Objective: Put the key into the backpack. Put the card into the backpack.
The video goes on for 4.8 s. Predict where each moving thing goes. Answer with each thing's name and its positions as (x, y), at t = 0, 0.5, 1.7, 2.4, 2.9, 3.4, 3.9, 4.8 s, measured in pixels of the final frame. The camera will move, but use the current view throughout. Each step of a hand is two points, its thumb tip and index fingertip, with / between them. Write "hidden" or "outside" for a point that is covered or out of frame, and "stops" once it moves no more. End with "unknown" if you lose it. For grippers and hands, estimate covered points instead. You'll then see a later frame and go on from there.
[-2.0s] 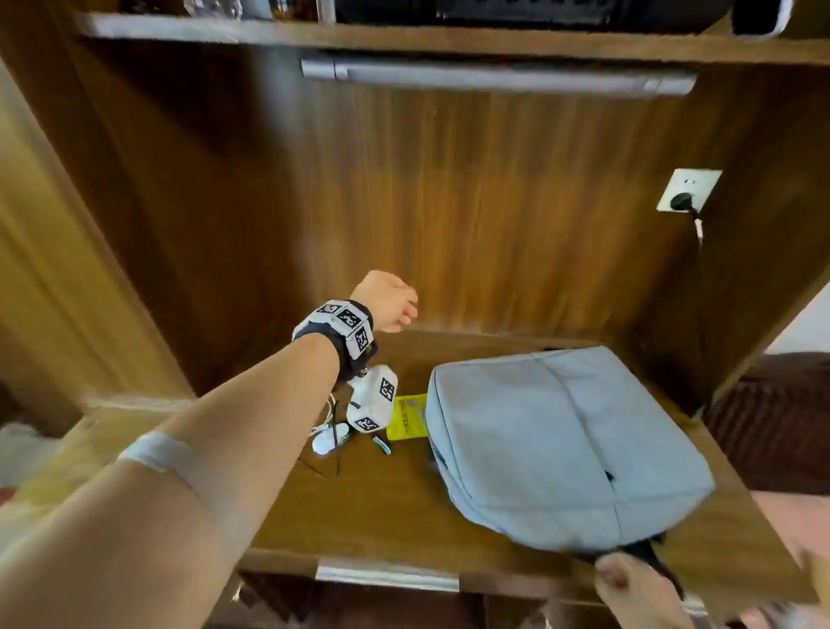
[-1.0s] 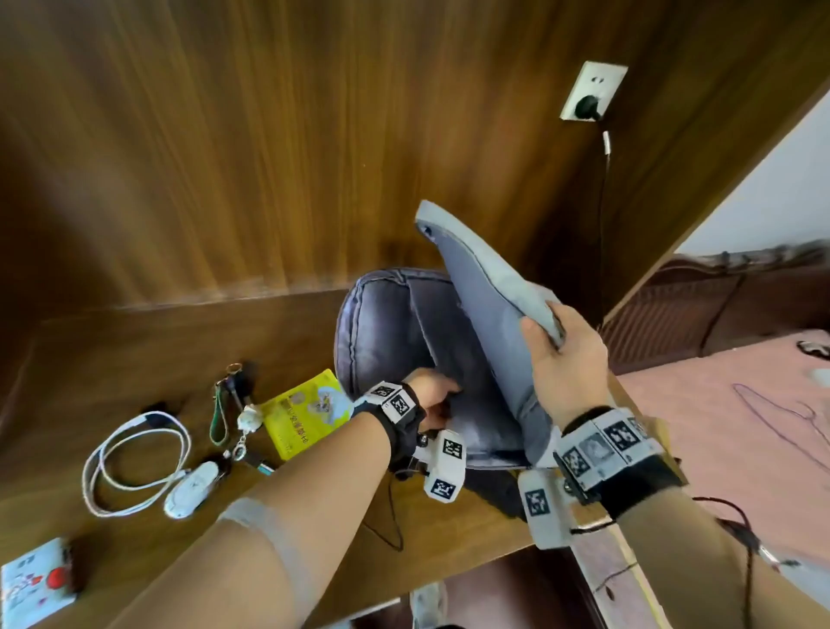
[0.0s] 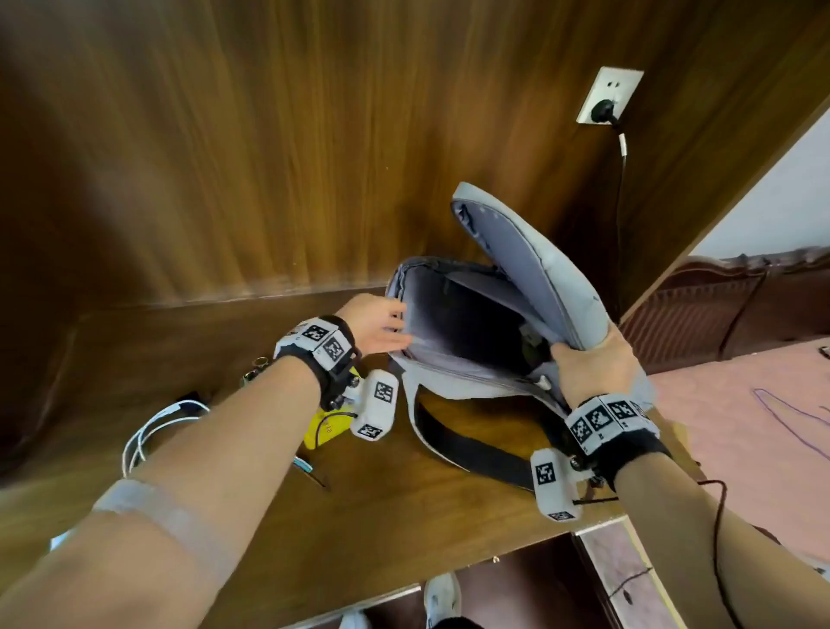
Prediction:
grey backpack: (512, 318) (472, 312) (477, 314) (469, 318) (476, 338) (479, 327) (464, 325) (423, 323)
key bunch with white fob and charms: (266, 402) (267, 391) (264, 460) (301, 305) (487, 370) (436, 356) stops
yellow card packet: (329, 418) (329, 418) (329, 418) (329, 418) (329, 418) (329, 418) (364, 441) (85, 516)
left hand: (403, 305)/(411, 313) (280, 381)/(236, 387) (244, 471)/(218, 449) (335, 328)/(301, 293) (485, 384)/(481, 363) (295, 361)/(306, 354) (366, 430)/(344, 407) (129, 507)/(89, 535)
right hand: (558, 340)/(579, 323) (529, 338)/(545, 327) (531, 350)/(547, 342) (524, 342)/(539, 333) (549, 359)/(556, 345) (551, 345)/(555, 336) (538, 347)/(541, 336) (459, 349)/(465, 341)

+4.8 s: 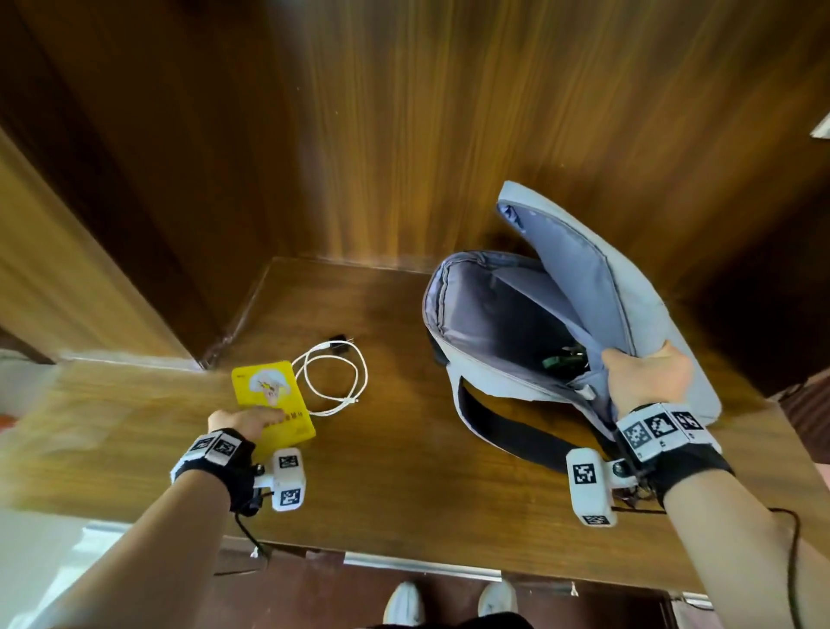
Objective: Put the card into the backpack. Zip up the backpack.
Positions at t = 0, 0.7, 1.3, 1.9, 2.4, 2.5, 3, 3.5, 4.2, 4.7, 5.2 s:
grey backpack: (564, 324) (561, 317) (565, 319) (587, 317) (573, 337) (569, 339) (572, 348) (573, 363) (569, 360) (563, 374) (563, 368)
yellow card packet: (272, 403) (347, 364) (355, 354) (508, 308) (562, 342) hidden hidden hidden hidden hidden hidden
coiled white cable: (329, 376) (325, 390) (337, 395) (521, 357) (546, 353) (550, 352) hidden hidden (539, 371) (539, 371) hidden
left hand: (290, 411)/(259, 422) (354, 378)/(329, 359) (357, 369)/(333, 323) (508, 318)/(512, 321) (544, 329)/(534, 329) (550, 334)/(540, 333) (586, 390)/(586, 390) (615, 408)/(597, 410) (519, 361)/(505, 345) (436, 272)/(429, 302) (467, 345)/(465, 326)
right hand: (611, 355)/(618, 349) (624, 354)/(635, 342) (620, 355)/(628, 353) (652, 348)/(665, 340) (660, 374)/(668, 362) (663, 373)/(671, 361) (667, 378)/(672, 367) (678, 384)/(687, 374) (654, 379)/(663, 372) (616, 425)/(619, 396) (590, 471)/(569, 442)

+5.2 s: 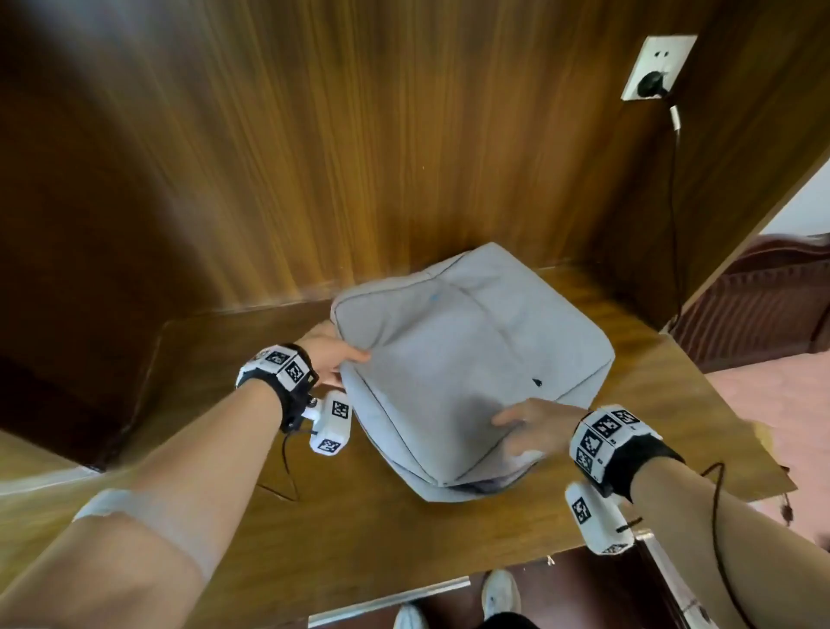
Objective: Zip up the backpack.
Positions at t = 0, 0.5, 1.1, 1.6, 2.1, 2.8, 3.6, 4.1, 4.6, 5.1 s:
grey backpack: (467, 363) (449, 304) (486, 319) (516, 319) (487, 314) (451, 325) (446, 338) (456, 333) (439, 303) (364, 238)
left hand: (371, 367)/(368, 346) (471, 151)/(488, 104) (540, 188)/(545, 161) (552, 194)/(555, 150) (258, 241)/(260, 240) (311, 377)/(313, 365) (366, 118)/(388, 101) (478, 88)/(469, 121) (361, 190)/(345, 167) (286, 126)/(264, 97)
right hand: (509, 456)/(492, 430) (566, 246)/(576, 222) (567, 308)/(578, 334) (590, 143)/(581, 177) (519, 117)/(533, 153) (545, 127)/(554, 165) (534, 103)/(546, 150) (477, 102)/(503, 140) (472, 181)/(474, 107) (429, 134)/(448, 106)

